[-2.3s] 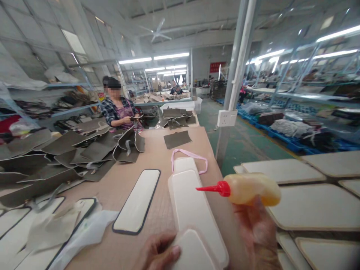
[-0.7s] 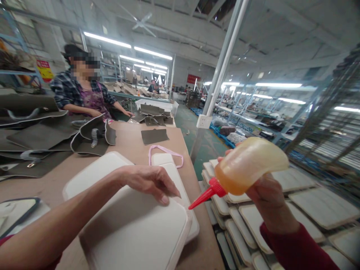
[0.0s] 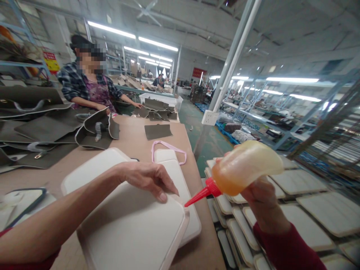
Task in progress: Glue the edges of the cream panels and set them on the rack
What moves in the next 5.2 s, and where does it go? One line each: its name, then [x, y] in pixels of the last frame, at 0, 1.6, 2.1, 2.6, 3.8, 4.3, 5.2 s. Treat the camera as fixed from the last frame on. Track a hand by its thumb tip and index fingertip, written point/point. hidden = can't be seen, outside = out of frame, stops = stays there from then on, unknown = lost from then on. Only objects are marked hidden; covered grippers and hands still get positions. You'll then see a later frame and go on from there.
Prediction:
glue squeeze bottle with red nozzle: [242, 170] [239, 181] [239, 183] [235, 182] [241, 196] [244, 191] [260, 176]
cream rounded rectangular panel: [127, 216] hidden [115, 212] [113, 211] [119, 203] [127, 205] [140, 207]
right hand: [249, 175]/[240, 150] [235, 187]/[237, 174] [232, 193]/[234, 183] [235, 194]/[237, 167] [237, 205]/[244, 175] [244, 200]/[256, 173] [261, 181]/[268, 162]

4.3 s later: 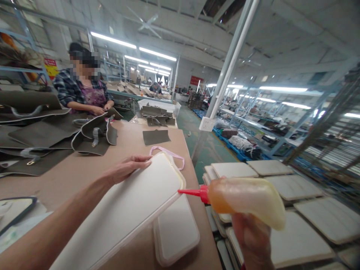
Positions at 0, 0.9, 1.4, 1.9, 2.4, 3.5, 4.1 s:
glue squeeze bottle with red nozzle: [241, 197] [255, 182] [244, 191] [242, 185] [237, 185] [238, 195] [237, 202]
cream rounded rectangular panel: [124, 214] [137, 215] [138, 216] [147, 215] [149, 217] [141, 224] [144, 218]
left hand: [154, 164]/[159, 160] [152, 171]/[155, 167] [149, 170]/[152, 166] [153, 175]/[154, 175] [152, 171]/[149, 176] [158, 163]/[155, 167] [160, 159]/[155, 164]
right hand: [241, 206]/[252, 179] [256, 187]/[262, 167] [245, 201]/[249, 175] [240, 192]/[249, 174] [235, 192]/[243, 177] [240, 206]/[237, 180] [238, 210]/[233, 179]

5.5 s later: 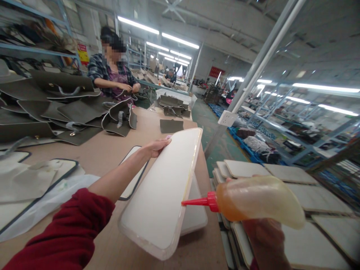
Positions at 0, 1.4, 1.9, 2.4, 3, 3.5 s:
glue squeeze bottle with red nozzle: [254, 200] hidden hidden [233, 191] [208, 193] [207, 189]
cream rounded rectangular panel: [164, 187] hidden hidden [168, 167] [170, 177] [175, 176]

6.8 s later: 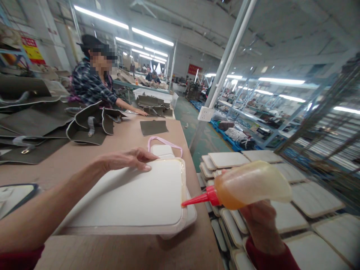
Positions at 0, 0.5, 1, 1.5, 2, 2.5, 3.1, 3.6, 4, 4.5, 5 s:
glue squeeze bottle with red nozzle: [247, 185] [248, 186] [246, 187] [242, 181] [235, 180] [228, 181] [224, 184] [216, 193] [247, 170] [243, 165] [238, 173]
cream rounded rectangular panel: [129, 197] [129, 193] [136, 193] [142, 193] [146, 194] [145, 198] [141, 203] [142, 202] [142, 192] [149, 188] [148, 188]
right hand: [252, 194]/[251, 172] [250, 195]/[246, 173] [246, 194]/[252, 177] [238, 186]/[249, 174] [232, 186]/[243, 176] [225, 187]/[237, 175] [220, 191]/[230, 180] [211, 203]/[214, 184] [244, 177]/[250, 166] [242, 170]/[252, 162] [236, 178]/[241, 171]

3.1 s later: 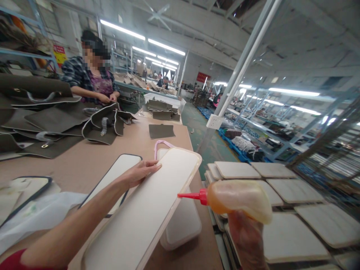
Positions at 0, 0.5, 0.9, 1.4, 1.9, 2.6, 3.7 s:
glue squeeze bottle with red nozzle: [236, 198] [227, 206] [263, 185] [258, 180] [252, 188] [244, 194] hidden
cream rounded rectangular panel: [149, 208] [150, 207] [150, 198] [157, 194] [157, 194] [151, 199] [152, 198]
left hand: [166, 167]/[169, 167] [165, 162]/[168, 163] [163, 163]/[166, 160] [162, 166]/[166, 160] [164, 163]/[168, 160] [165, 158]/[168, 158] [167, 152]/[166, 155]
right hand: [232, 205]/[243, 194] [222, 217]/[225, 196] [260, 193]/[266, 181] [257, 184]/[268, 177] [251, 193]/[257, 186] [245, 202]/[247, 194] unknown

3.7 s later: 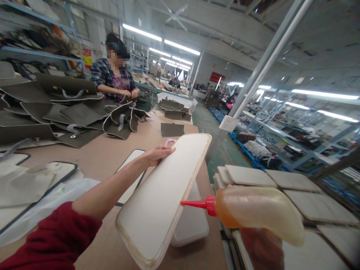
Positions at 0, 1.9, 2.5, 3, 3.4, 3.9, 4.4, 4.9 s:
glue squeeze bottle with red nozzle: hidden [245, 217] [218, 177] [211, 178] [212, 182] [214, 188] [211, 193] [212, 187]
cream rounded rectangular panel: [163, 194] [166, 175] [173, 195] [171, 195] [172, 196] [170, 199] [165, 197] [163, 196]
left hand: [179, 150]/[178, 153] [171, 143]/[168, 146] [179, 165]/[177, 164] [175, 173]/[180, 168] [175, 176]/[182, 166] [173, 177]/[174, 163] [169, 171]/[169, 159] [167, 170]/[168, 158]

